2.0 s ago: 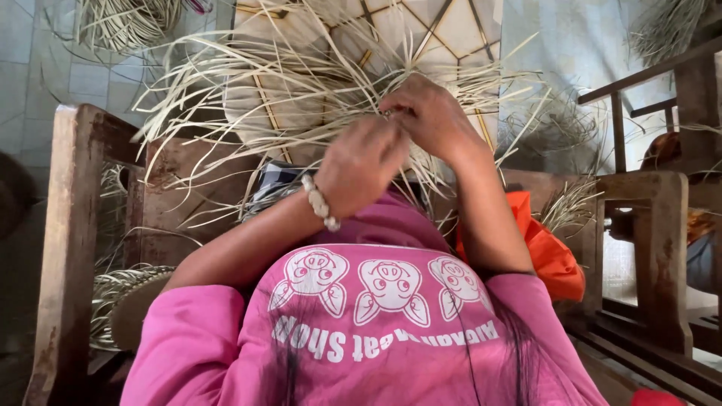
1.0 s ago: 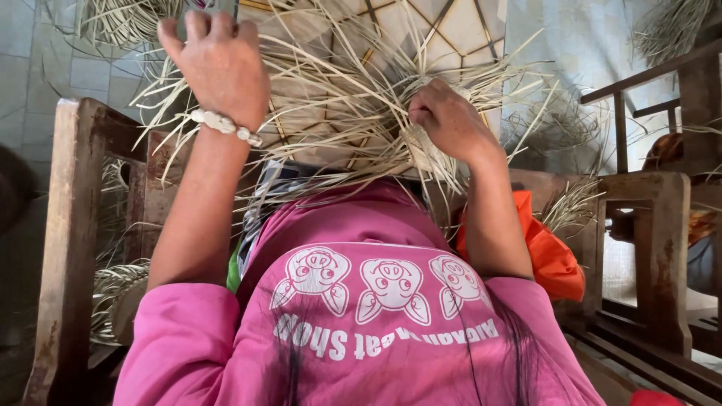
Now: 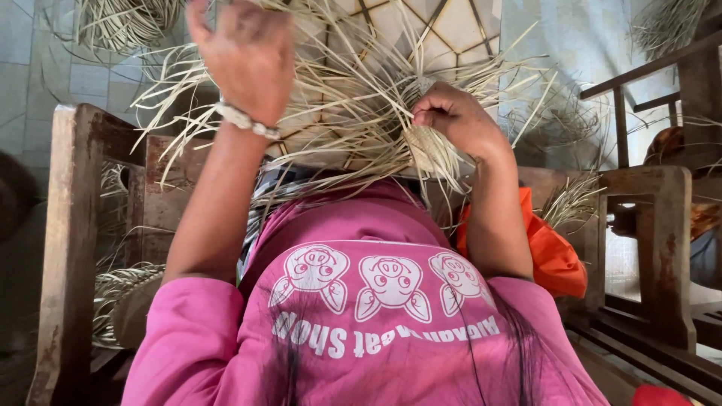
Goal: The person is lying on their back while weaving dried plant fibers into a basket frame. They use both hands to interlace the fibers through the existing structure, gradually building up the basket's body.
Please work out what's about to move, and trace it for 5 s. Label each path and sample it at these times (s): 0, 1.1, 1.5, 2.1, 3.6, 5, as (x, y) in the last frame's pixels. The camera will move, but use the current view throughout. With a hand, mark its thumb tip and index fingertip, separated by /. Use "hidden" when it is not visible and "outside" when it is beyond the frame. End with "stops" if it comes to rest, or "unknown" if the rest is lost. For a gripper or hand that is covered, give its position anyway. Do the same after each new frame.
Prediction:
partly woven straw basket with loose fibers: (417, 117) (423, 126) (420, 124) (422, 113) (424, 125) (429, 129)
left hand: (279, 5)/(285, 17) (417, 119)/(402, 134) (415, 121)/(409, 132) (412, 126)/(412, 132) (403, 134)/(406, 127) (413, 134)/(415, 129)
right hand: (419, 118)/(415, 119) (410, 120)/(413, 111) (401, 107)/(408, 111) outside (423, 122)/(421, 117) (417, 126)/(427, 121)

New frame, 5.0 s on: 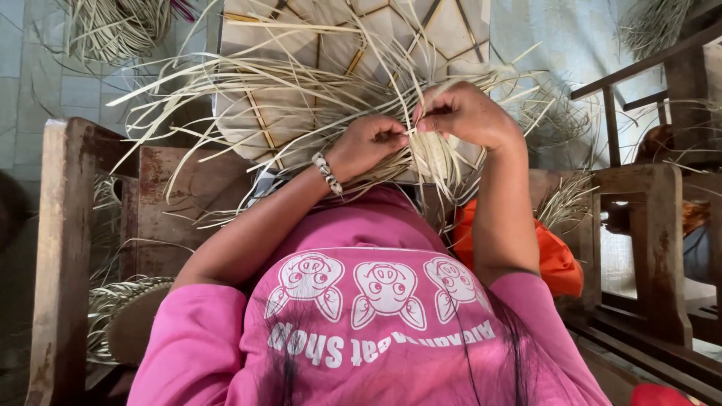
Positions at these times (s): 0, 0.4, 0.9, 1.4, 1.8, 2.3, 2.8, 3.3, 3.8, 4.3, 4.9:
partly woven straw basket with loose fibers: (424, 133) (425, 129) (421, 130) (417, 131) (419, 110) (421, 103) (421, 104) (419, 122) (414, 126) (412, 130) (409, 130)
left hand: (408, 139)/(410, 134) (404, 141)/(405, 134) (399, 139)/(395, 142) (395, 132)/(393, 136) (383, 112)/(385, 107) (382, 134)/(381, 127) unknown
right hand: (412, 131)/(422, 126) (405, 128)/(421, 124) (399, 116)/(410, 122) (397, 113)/(400, 105) (397, 128)/(393, 127) (394, 126)/(394, 131) (396, 126)/(389, 133) (427, 127)/(428, 117) (422, 126)/(419, 109) (415, 126)/(408, 117) (413, 123)/(408, 119)

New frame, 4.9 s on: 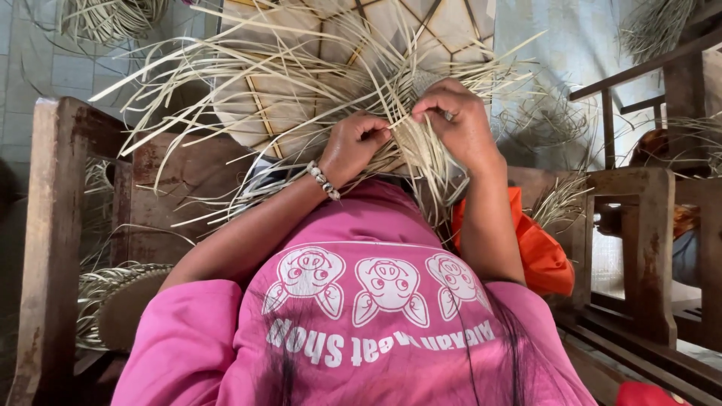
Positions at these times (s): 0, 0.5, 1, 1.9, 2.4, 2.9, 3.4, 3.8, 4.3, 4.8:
partly woven straw basket with loose fibers: (411, 124) (409, 126) (408, 127) (410, 126) (412, 127) (410, 124) (410, 125) (414, 126) (413, 114) (422, 109)
right hand: (415, 117)/(410, 113) (395, 134)/(399, 124) (389, 127)/(395, 129) (394, 115)/(395, 113) (413, 123)/(411, 110) (407, 114)/(404, 113) (393, 117)/(393, 126) (401, 110)/(398, 110) (396, 130)/(399, 127) (404, 156)/(409, 150)

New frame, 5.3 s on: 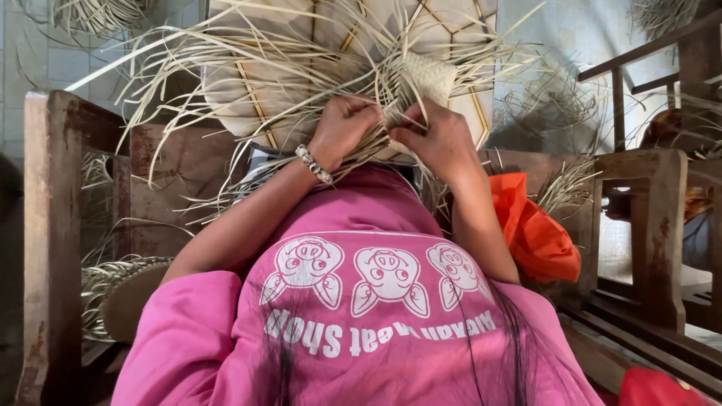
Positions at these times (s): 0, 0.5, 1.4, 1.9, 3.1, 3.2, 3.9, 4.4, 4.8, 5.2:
partly woven straw basket with loose fibers: (413, 96) (413, 103) (420, 101) (412, 115) (415, 111) (415, 106) (414, 110) (411, 114) (412, 113) (410, 103)
left hand: (377, 107)/(385, 109) (381, 109)/(378, 110) (388, 117)/(382, 118) (391, 126)/(380, 133) (388, 111)/(387, 124) (386, 112)/(385, 119) (385, 110)/(389, 114) (394, 119)/(387, 127) (395, 122)/(365, 134) (387, 111)/(382, 127)
right hand: (388, 135)/(403, 125) (417, 114)/(420, 118) (394, 139)/(403, 137) (389, 94)/(393, 107) (433, 112)/(444, 100) (411, 119)/(414, 111) (397, 117)/(389, 120) (404, 94)/(408, 96) (390, 93)/(398, 102) (411, 128)/(407, 122)

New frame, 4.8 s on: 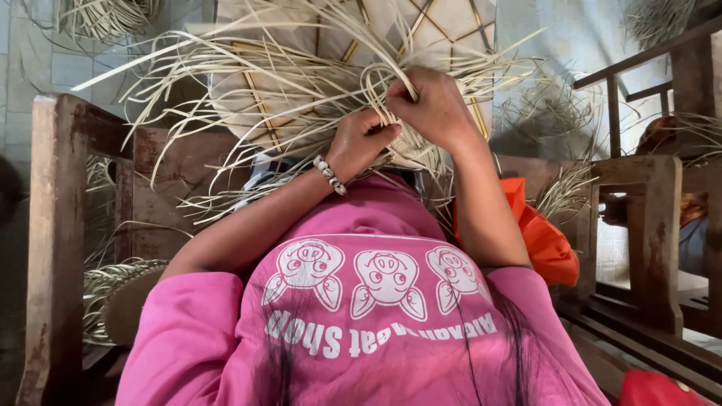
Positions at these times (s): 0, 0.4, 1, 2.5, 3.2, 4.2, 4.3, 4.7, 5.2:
partly woven straw basket with loose fibers: (415, 117) (413, 108) (420, 104) (416, 116) (415, 108) (419, 112) (419, 114) (427, 112) (423, 100)
left hand: (398, 126)/(369, 137) (390, 115)/(385, 131) (389, 113)/(391, 115) (402, 127)/(387, 137) (400, 116)/(399, 118) (395, 113)/(400, 114) (401, 120)/(402, 118) (412, 110)/(381, 130) (411, 102)/(386, 113)
right hand: (394, 98)/(401, 106) (414, 131)/(411, 125) (408, 138)/(415, 133) (396, 101)/(396, 107) (407, 133)/(406, 133) (405, 128)/(402, 131) (408, 110)/(403, 114) (431, 67)/(461, 44) (399, 138)/(423, 109)

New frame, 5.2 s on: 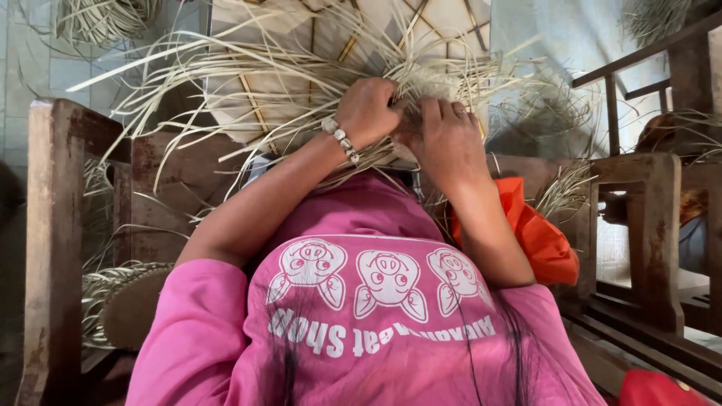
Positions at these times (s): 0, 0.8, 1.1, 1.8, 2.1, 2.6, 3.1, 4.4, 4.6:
partly woven straw basket with loose fibers: (420, 99) (407, 100) (399, 103) (392, 116) stops
left hand: (408, 102)/(384, 113) outside/(295, 7) outside/(248, 31) (360, 126)/(355, 134) (350, 136)/(351, 137) (359, 129)/(362, 119) (357, 130)/(362, 124) (365, 121)/(366, 119) (366, 124)/(367, 130)
right hand: (396, 138)/(420, 108) (402, 163)/(408, 173) (422, 103)/(421, 107) (368, 124)/(376, 120) (361, 118)/(383, 120) (365, 116)/(371, 115) (366, 113)/(378, 112) (365, 104)/(369, 105) (364, 97)/(367, 94)

